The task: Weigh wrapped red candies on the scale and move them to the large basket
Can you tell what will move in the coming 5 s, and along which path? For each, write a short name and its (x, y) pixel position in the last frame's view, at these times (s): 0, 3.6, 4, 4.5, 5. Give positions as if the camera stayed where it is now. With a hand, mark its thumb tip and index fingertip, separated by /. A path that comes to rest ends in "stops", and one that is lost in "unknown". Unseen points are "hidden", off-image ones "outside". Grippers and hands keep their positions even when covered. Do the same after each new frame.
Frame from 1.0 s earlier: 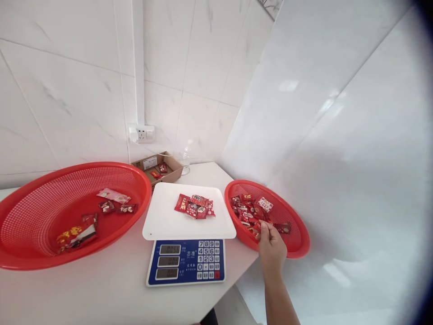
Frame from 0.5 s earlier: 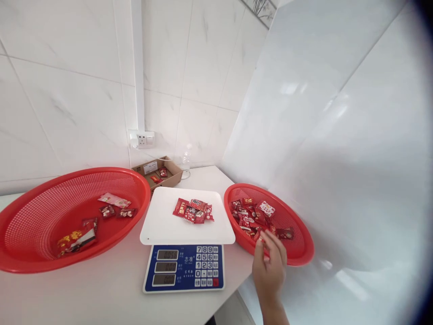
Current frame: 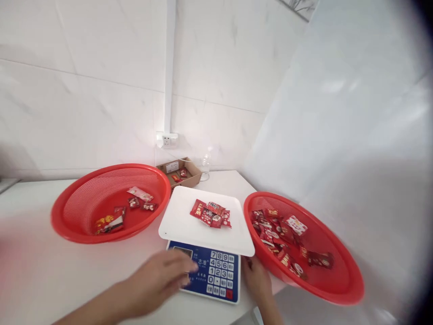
red candy with gold lettering: (198, 209) (198, 209) (198, 209) (205, 213) (169, 213)

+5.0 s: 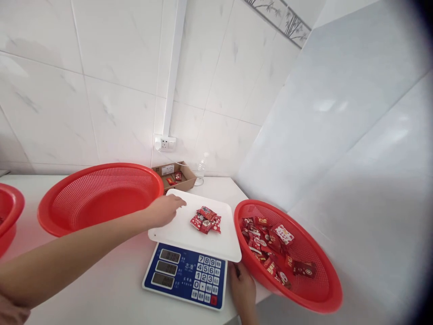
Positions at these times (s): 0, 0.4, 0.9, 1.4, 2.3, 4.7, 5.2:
red candy with gold lettering: (150, 213) (110, 210) stops
dark red wrapped candy: hidden hidden (198, 211) (99, 192) stops
left hand: (173, 209)/(185, 206) (186, 221)/(191, 202) (184, 215)/(200, 207) (192, 220)/(196, 203) (169, 198)/(172, 191) unknown

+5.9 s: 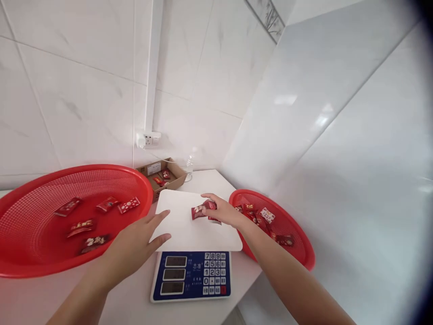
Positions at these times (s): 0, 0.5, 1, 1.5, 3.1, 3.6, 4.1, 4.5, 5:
red and white wrapped candy: (213, 217) (215, 216) (213, 221) (200, 227) (204, 229) stops
small red wrapped candy: (210, 206) (208, 211) (210, 214) (205, 214) (212, 215) stops
red candy with white print and gold end: hidden hidden hidden hidden hidden hidden (239, 191) (213, 205) (205, 208)
red and gold wrapped candy: hidden hidden hidden hidden hidden hidden (245, 206) (219, 234) (219, 234)
right hand: (204, 211)/(202, 197) (209, 215)/(206, 197) (204, 217)/(204, 201) (204, 220)/(198, 209) unknown

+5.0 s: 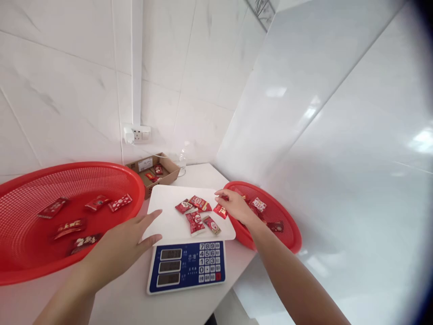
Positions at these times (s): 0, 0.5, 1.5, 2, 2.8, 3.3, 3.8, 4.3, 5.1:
red candy with yellow lettering: (221, 210) (225, 224) (206, 212) (206, 212) (206, 212) (202, 210) (203, 216) stops
right hand: (217, 198)/(214, 196) (230, 215)/(228, 207) (245, 224)/(244, 222) (244, 223)/(244, 222) (231, 225)/(229, 218) (190, 233)/(191, 218) (209, 221)/(209, 211) (246, 221)/(244, 220) (244, 220)/(244, 220)

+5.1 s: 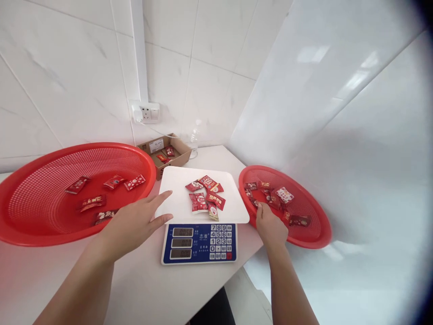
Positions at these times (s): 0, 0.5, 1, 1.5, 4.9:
left hand: (170, 211)/(169, 191) (180, 216)/(180, 196) (219, 228)/(215, 212) (211, 217)/(210, 197) unknown
right hand: (260, 206)/(259, 205) (260, 205)/(258, 205) (261, 207)/(258, 205) (258, 207)/(255, 203) (253, 213)/(247, 210)

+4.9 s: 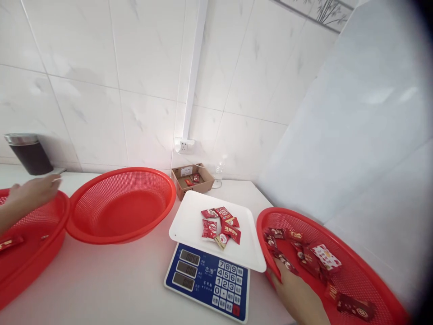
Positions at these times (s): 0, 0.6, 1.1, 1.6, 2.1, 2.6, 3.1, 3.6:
large red plastic basket: (120, 205) (136, 203) (127, 198) stops
dark red candy with white label: (209, 213) (209, 213) (209, 213) (209, 213) (212, 211) (180, 202) (145, 191) (145, 191)
red and white wrapped candy: (209, 229) (209, 229) (211, 226) (206, 221) (210, 220) (167, 194) (134, 219) (134, 219)
red candy with white print and gold end: (224, 214) (224, 214) (224, 214) (224, 214) (224, 214) (224, 214) (222, 211) (222, 226)
red candy with yellow lettering: (231, 232) (231, 232) (231, 232) (231, 232) (231, 232) (231, 232) (231, 232) (233, 212)

